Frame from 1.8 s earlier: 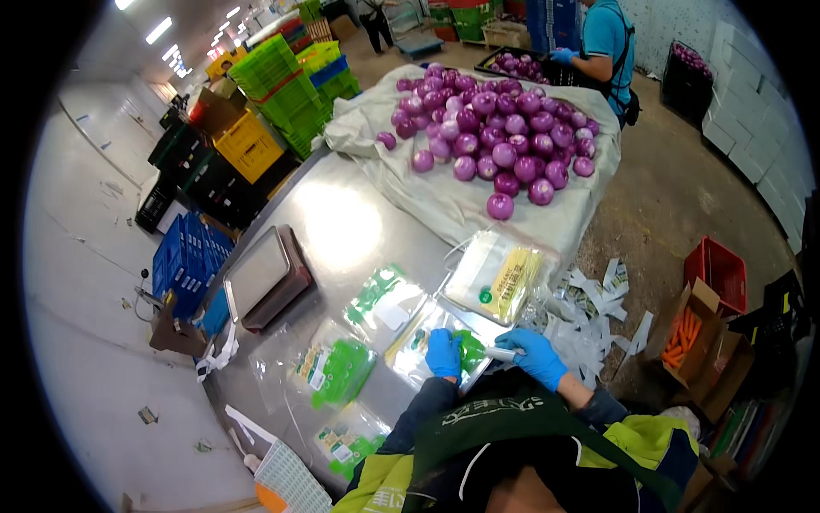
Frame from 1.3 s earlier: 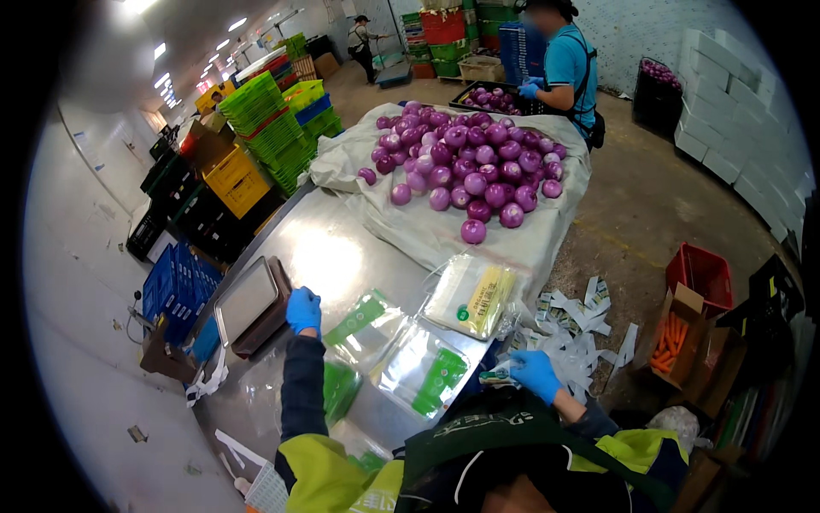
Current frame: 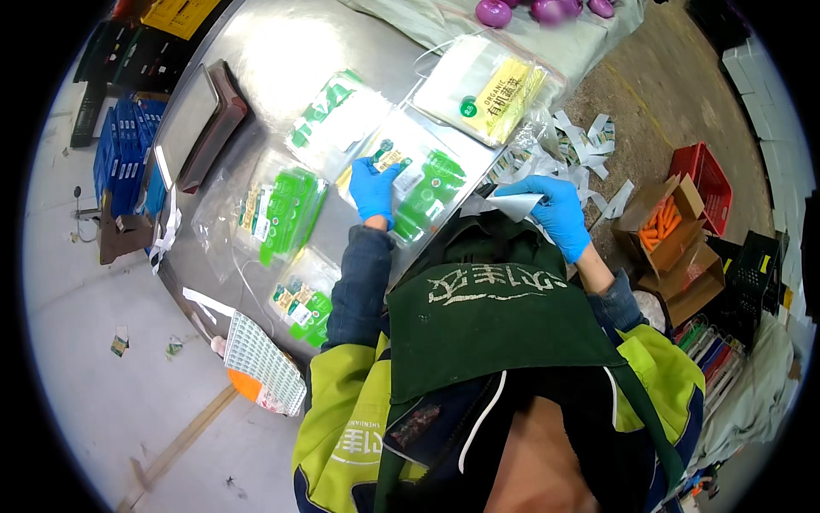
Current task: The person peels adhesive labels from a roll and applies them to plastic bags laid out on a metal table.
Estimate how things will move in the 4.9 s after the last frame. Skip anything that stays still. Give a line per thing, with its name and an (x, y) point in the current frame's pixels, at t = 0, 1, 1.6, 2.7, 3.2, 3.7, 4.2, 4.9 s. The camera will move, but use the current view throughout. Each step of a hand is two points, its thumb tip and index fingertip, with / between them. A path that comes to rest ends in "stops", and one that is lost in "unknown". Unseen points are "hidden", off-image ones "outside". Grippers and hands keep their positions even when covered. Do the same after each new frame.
long strip of adhesive labels: (510, 205) (515, 200) (535, 191) (469, 238) (464, 240) (544, 168) (511, 174) (558, 154)
clear bag with green print: (413, 183) (400, 177) (337, 123) stops
left hand: (397, 164)/(378, 160) (389, 135)/(384, 140) (437, 179)/(433, 159) (418, 179)/(406, 164) (420, 179)/(408, 163) (421, 179)/(409, 164) (492, 172)/(500, 160) (532, 182)/(532, 186)
right hand: (527, 209)/(509, 194) (523, 199)/(513, 188) (549, 191)/(537, 176) (477, 239)/(470, 228) (473, 244)/(469, 233) (544, 173)/(547, 168) (515, 172)/(511, 164) (573, 145)/(562, 123)

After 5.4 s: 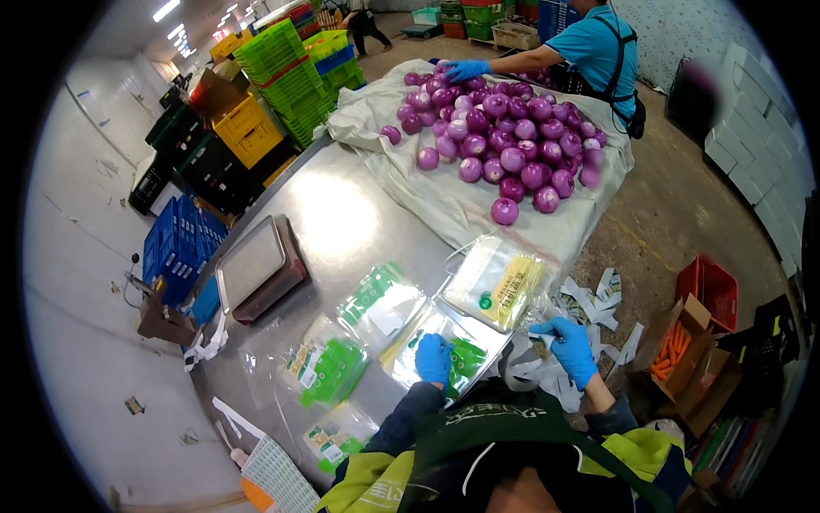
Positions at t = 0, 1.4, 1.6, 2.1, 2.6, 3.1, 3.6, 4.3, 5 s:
long strip of adhesive labels: (538, 339) (561, 337) (537, 362) (525, 361) (531, 336) (521, 348) (566, 372) (537, 347) (532, 371)
clear bag with green print: (442, 349) (380, 308) hidden hidden hidden hidden hidden hidden hidden
clear bag with green print: hidden (446, 363) (446, 363) (446, 363) (363, 312) (371, 312) (371, 312) hidden hidden
green and yellow label: hidden hidden hidden hidden hidden hidden (558, 375) (416, 327) (419, 340)
left hand: (453, 347)/(443, 341) (414, 341)/(410, 347) (429, 351)/(398, 342) (456, 336)/(447, 335) (405, 267)/(406, 252) (419, 324)/(406, 307) (544, 380)/(547, 374) (404, 334)/(402, 332) (452, 338)/(443, 340)
right hand: (547, 335)/(538, 327) (575, 343)/(573, 321) (547, 358)/(535, 348) (534, 363)/(527, 351) (542, 336)/(533, 326) (531, 346)/(521, 338) (576, 358)/(583, 335) (559, 352)/(559, 341) (542, 372)/(530, 356)

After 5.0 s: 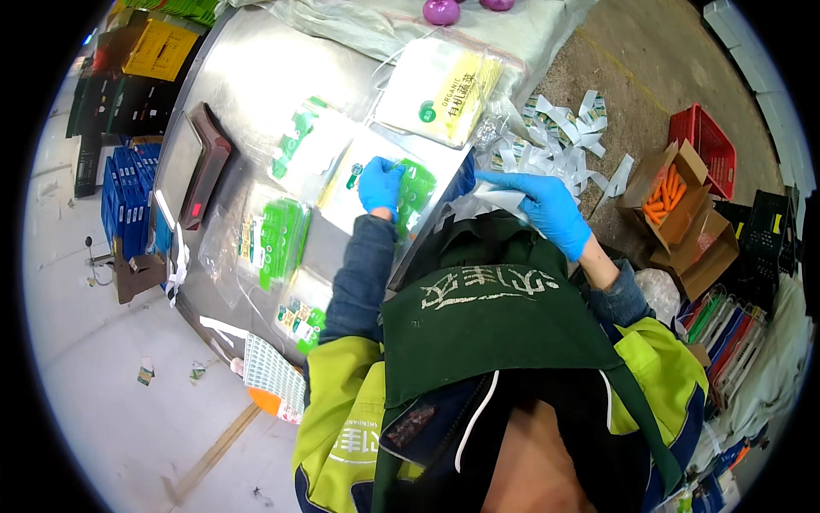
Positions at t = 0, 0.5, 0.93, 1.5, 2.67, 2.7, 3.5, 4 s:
long strip of adhesive labels: (497, 200) (504, 196) (498, 162) (479, 223) (490, 184) (489, 187) (502, 184) (506, 192)
clear bag with green print: (388, 190) (314, 151) hidden hidden hidden hidden hidden hidden
clear bag with green print: hidden (389, 202) (389, 202) (381, 191) (303, 146) (303, 146) hidden hidden
clear bag with green print: hidden hidden hidden hidden (383, 194) (383, 194) (315, 148) (310, 146)
green and yellow label: hidden hidden (337, 146) (355, 184) hidden hidden hidden hidden
left hand: (401, 167)/(392, 172) (410, 173)/(419, 149) (328, 166)/(324, 163) (413, 174)/(396, 173) (369, 184)/(338, 178) (375, 185)/(339, 176) (369, 139)/(361, 112) (487, 196)/(493, 188)
right hand: (511, 202)/(491, 180) (506, 199)/(503, 188) (518, 176)/(523, 169) (491, 212)/(478, 202) (504, 183)/(489, 165) (500, 185)/(480, 166) (519, 184)/(505, 170) (521, 184)/(509, 159)

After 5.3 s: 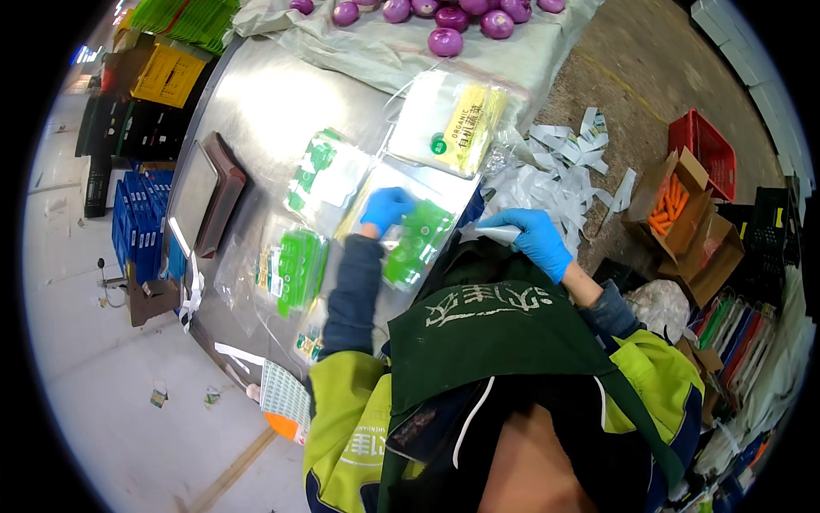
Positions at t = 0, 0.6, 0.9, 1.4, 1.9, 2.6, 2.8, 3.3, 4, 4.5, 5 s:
long strip of adhesive labels: (496, 233) (541, 206) (499, 226) (478, 242) (473, 224) (483, 242) (493, 234) (479, 209) (491, 232) (501, 214) (492, 224)
clear bag with green print: (404, 235) (325, 180) (325, 180) (325, 180) (325, 180) (325, 180) hidden hidden hidden hidden hidden
clear bag with green print: hidden (395, 225) (395, 225) (395, 225) (395, 225) (404, 234) (329, 174) (326, 169) hidden hidden hidden
clear bag with green print: hidden hidden hidden hidden hidden hidden (399, 229) (399, 229) (406, 220) (324, 180) (324, 180)
green and yellow label: hidden (516, 227) (495, 230) (475, 243) (387, 218) hidden hidden hidden hidden hidden hidden
left hand: (410, 207)/(407, 206) (503, 246)/(505, 229) (481, 239)/(482, 228) (458, 248)/(455, 233) (385, 224)/(369, 224) (399, 204)/(397, 207) (309, 177)/(301, 172) (347, 202)/(344, 199) (422, 201)/(414, 204) (440, 200)/(436, 180) (375, 204)/(361, 202)
right hand: (501, 233)/(491, 224) (550, 200)/(540, 177) (508, 224)/(496, 190) (473, 239)/(458, 209) (488, 224)/(465, 214) (495, 241)/(485, 231) (506, 231)/(511, 221) (501, 216)/(509, 204) (506, 225)/(507, 215) (501, 209)/(509, 202) (511, 215)/(511, 205)

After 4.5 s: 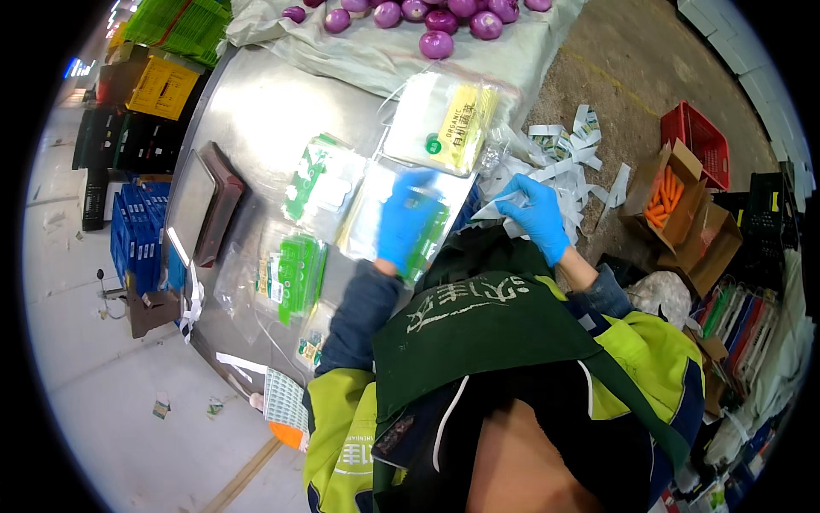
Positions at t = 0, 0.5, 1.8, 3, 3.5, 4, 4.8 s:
long strip of adhesive labels: (497, 209) (489, 220) (494, 211) (711, 295) (739, 286) (758, 169) (508, 223)
left hand: (437, 197)/(432, 178) (372, 205)/(359, 205) (476, 223)/(475, 196) (570, 285)/(568, 282) (514, 276)/(515, 272) (708, 251)/(694, 244) (490, 237)/(492, 232)

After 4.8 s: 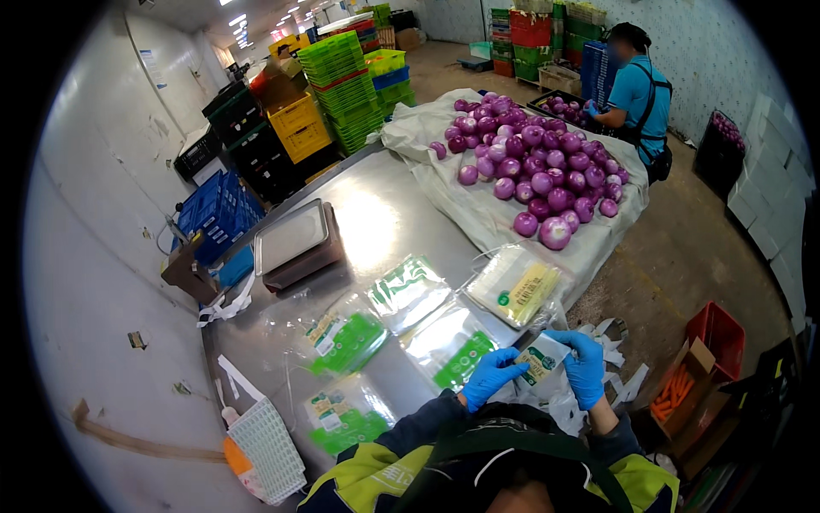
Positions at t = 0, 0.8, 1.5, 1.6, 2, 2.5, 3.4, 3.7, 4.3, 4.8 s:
long strip of adhesive labels: (543, 355) (520, 362) (535, 366) (531, 374) (535, 365) (529, 369) (522, 368) (530, 358) stops
clear bag with green print: (451, 346) (451, 346) (451, 346) (451, 346) (452, 341) (403, 291) (403, 291) (403, 291) hidden hidden
clear bag with green print: hidden hidden hidden hidden hidden (461, 338) (461, 338) (461, 338) (423, 291) (417, 288)
green and yellow label: (536, 363) (514, 362) (446, 344) (441, 339) (438, 334) hidden hidden hidden hidden hidden
green and yellow label: hidden hidden hidden hidden hidden (524, 372) (437, 334) (434, 330) hidden hidden
left hand: (527, 364)/(528, 363) (507, 358)/(507, 351) (443, 338)/(432, 339) (448, 340)/(427, 332) (472, 343)/(461, 340) (459, 311)/(456, 300) (479, 340)/(458, 325) (478, 332)/(467, 328) (413, 270)/(410, 268) (519, 358)/(521, 349)
right hand: (560, 346)/(553, 332) (532, 354)/(530, 350) (551, 365)/(538, 349) (551, 373)/(537, 357) (544, 365)/(537, 349) (536, 365)/(546, 357) (537, 366)/(531, 357) (538, 360)/(531, 347) (539, 362)/(531, 351) (537, 357)/(538, 353)

